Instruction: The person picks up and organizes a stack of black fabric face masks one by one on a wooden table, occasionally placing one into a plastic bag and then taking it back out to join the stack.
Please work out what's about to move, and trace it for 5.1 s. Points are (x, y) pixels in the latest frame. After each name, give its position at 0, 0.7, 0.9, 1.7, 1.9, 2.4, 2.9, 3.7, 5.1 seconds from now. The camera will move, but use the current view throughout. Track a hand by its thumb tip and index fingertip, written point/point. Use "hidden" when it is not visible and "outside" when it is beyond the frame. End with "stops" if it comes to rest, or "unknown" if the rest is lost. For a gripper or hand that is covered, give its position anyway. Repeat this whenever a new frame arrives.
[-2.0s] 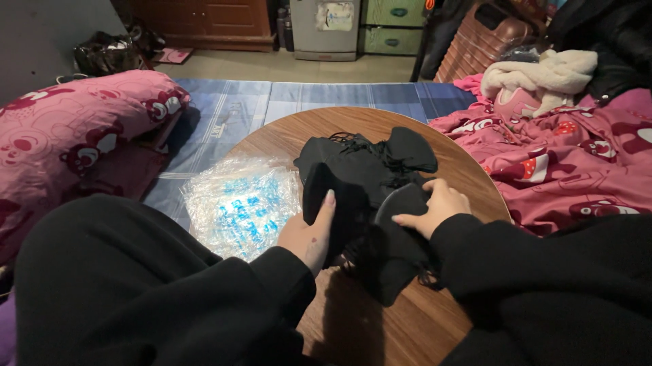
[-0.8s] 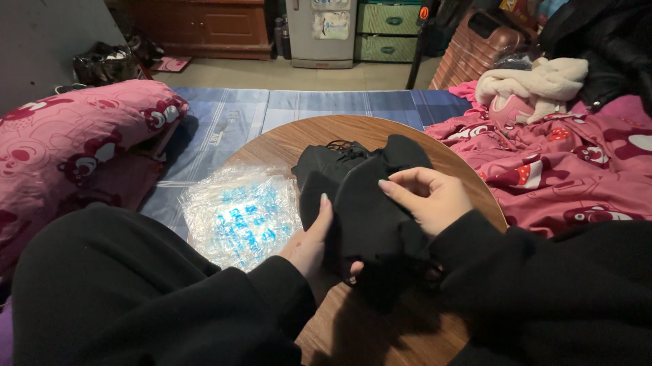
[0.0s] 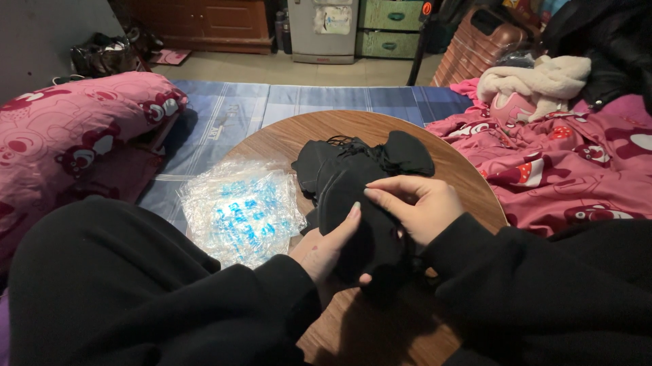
left hand: (378, 203)/(365, 225) (365, 231)/(357, 249) (358, 240)/(352, 234) (356, 233)/(356, 231) (354, 233)/(356, 227) (355, 233)/(356, 228) (357, 230)/(357, 230) stops
right hand: (372, 195)/(374, 187) (360, 190)/(366, 178) (341, 205)/(358, 183) (345, 207)/(354, 172) stops

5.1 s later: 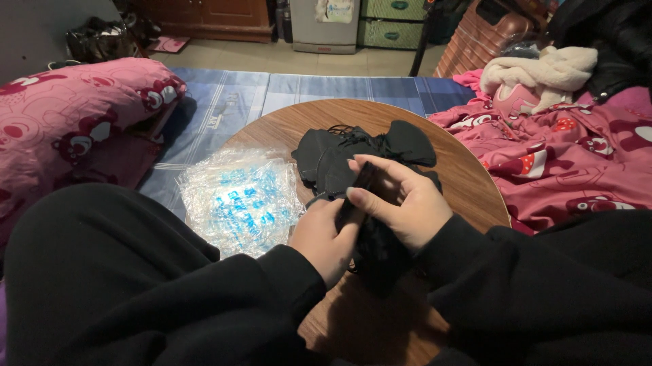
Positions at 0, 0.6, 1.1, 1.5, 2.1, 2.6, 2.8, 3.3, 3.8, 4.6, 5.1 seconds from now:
stack of black face masks: (367, 219) (313, 188) (321, 190) (322, 202) (361, 213) (361, 214) (365, 219) (367, 229) (335, 196) (336, 201) (334, 204)
black fabric face mask: hidden (402, 208) (408, 203) (389, 185) (363, 210) (363, 212) hidden hidden hidden hidden hidden
black fabric face mask: hidden hidden hidden hidden hidden hidden hidden hidden hidden (409, 214) (420, 192)
left hand: (356, 213)/(356, 215) (295, 164)/(319, 198) (316, 159)/(327, 201) (333, 158)/(334, 200) (381, 181)/(367, 207) (381, 193)/(371, 217) (380, 211)/(372, 236) (367, 228)/(357, 247) (334, 177)/(331, 214) stops
right hand: (345, 194)/(357, 156) (391, 226)/(419, 183) (415, 183)/(431, 173) (416, 153)/(419, 145) (368, 183)/(370, 164) (371, 185)/(368, 168) (360, 193)/(362, 148) (347, 207)/(338, 178) (391, 209)/(387, 177) (408, 212)/(437, 191) (438, 160)/(456, 155)

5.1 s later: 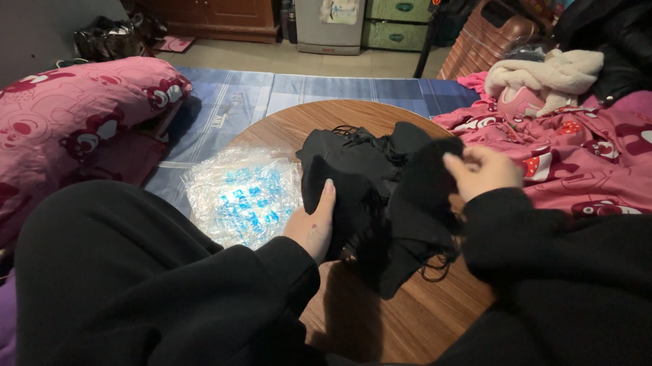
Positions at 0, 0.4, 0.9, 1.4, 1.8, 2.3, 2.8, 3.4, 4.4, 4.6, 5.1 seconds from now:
stack of black face masks: (339, 203) (333, 207) (369, 220) (370, 220) (373, 224) (375, 234) (371, 215) (380, 228) (382, 220) (380, 220) (378, 223)
black fabric face mask: (424, 193) (390, 194) (373, 218) (372, 218) hidden hidden hidden hidden hidden hidden hidden
left hand: (335, 177)/(335, 211) (335, 184)/(353, 210) (392, 199)/(371, 219) (396, 209)/(378, 226) (399, 215)/(386, 237) (376, 227)/(360, 251) (373, 199)/(360, 236) (386, 210)/(371, 243) (277, 227)/(268, 221) (276, 230)/(269, 222) (276, 226)/(277, 223)
right hand: (443, 161)/(460, 157) (404, 169)/(414, 153) (381, 193)/(383, 174) (378, 197)/(380, 179) (378, 195)/(382, 176) (357, 214)/(350, 184) (380, 238)/(377, 179) (381, 200)/(371, 197) (391, 186)/(390, 196) (389, 188)/(389, 198) (385, 194)/(383, 201)

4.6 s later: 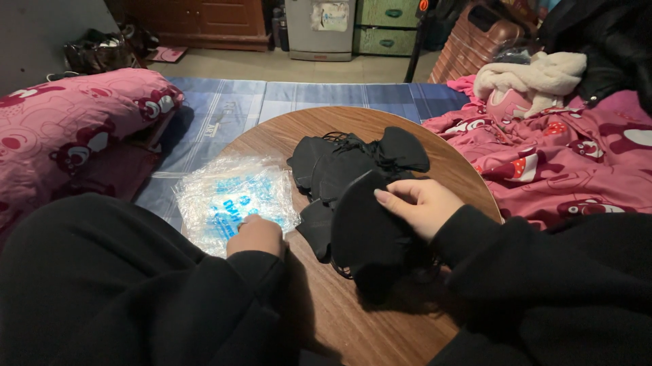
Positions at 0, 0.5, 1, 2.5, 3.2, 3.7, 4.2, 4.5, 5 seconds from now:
stack of black face masks: (371, 229) (368, 232) (342, 244) (363, 230) (362, 239) (373, 218) (371, 220) (369, 214) (362, 200)
clear plastic bag with blue print: (238, 205) (237, 205) (300, 198) (248, 204) (324, 184) (328, 180) (331, 183) (335, 186) (352, 199)
left hand: (268, 241)/(262, 234) (268, 237)/(269, 234) (297, 224)/(296, 210) (265, 152)/(276, 141) (331, 199)/(341, 183) (361, 225)/(367, 192) (357, 217)/(359, 183) (372, 227)/(376, 193) (395, 260)/(407, 217)
right hand: (378, 196)/(379, 206) (374, 202)/(373, 210) (359, 202)/(345, 213) (380, 207)/(373, 205) (368, 208)/(361, 200) (389, 194)/(390, 185) (374, 183)/(378, 183) (361, 193)/(375, 185) (369, 191)/(371, 192)

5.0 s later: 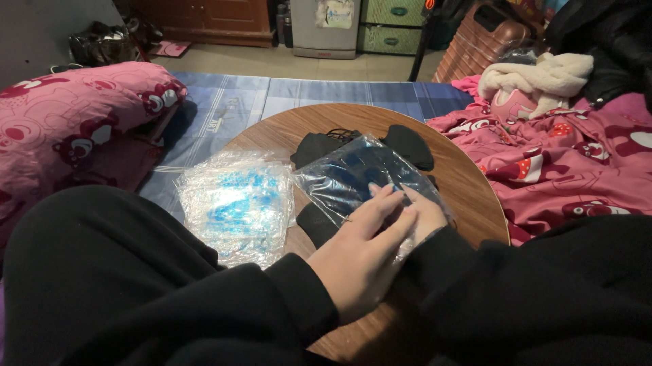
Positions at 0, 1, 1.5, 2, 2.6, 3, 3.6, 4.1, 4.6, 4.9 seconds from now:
stack of black face masks: (367, 195) (366, 194) (368, 207) (361, 214) (365, 216) (337, 177) (388, 177) (378, 194) (368, 206) (367, 209)
clear plastic bag with blue print: (365, 188) (366, 190) (373, 202) (379, 214) (383, 218) (352, 171) (388, 159) (380, 181) (369, 193) (367, 196)
left hand: (402, 253)/(416, 211) (404, 255)/(418, 210) (423, 274)/(431, 224) (313, 178)/(305, 194) (341, 187)/(332, 210) (294, 166)/(304, 181) (341, 177)/(335, 193) (345, 179)/(337, 190) stops
right hand: (375, 186)/(376, 187) (394, 186)/(384, 192) (404, 192)/(390, 196) (391, 201)/(392, 184) (392, 211)/(373, 196) (426, 152)/(394, 170) (405, 148)/(392, 150) (398, 160)/(384, 167) (383, 173)/(375, 176) (379, 178)/(371, 178)

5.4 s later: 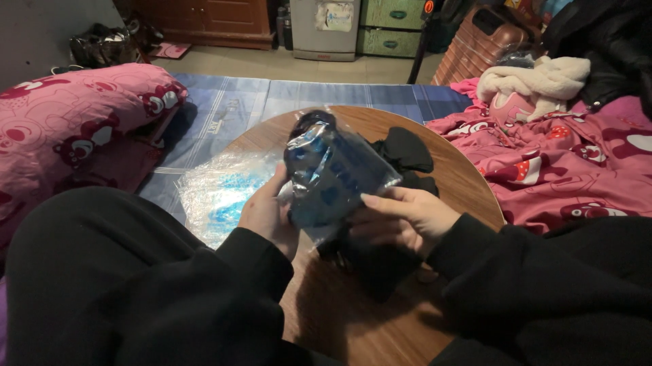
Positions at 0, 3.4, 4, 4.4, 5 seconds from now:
black fabric face mask: hidden (426, 198) (407, 205) (409, 198) (351, 230)
left hand: (286, 158)/(306, 169) (364, 249)/(340, 271) (363, 260)/(348, 266) (349, 223)/(343, 260) (335, 208)/(353, 224)

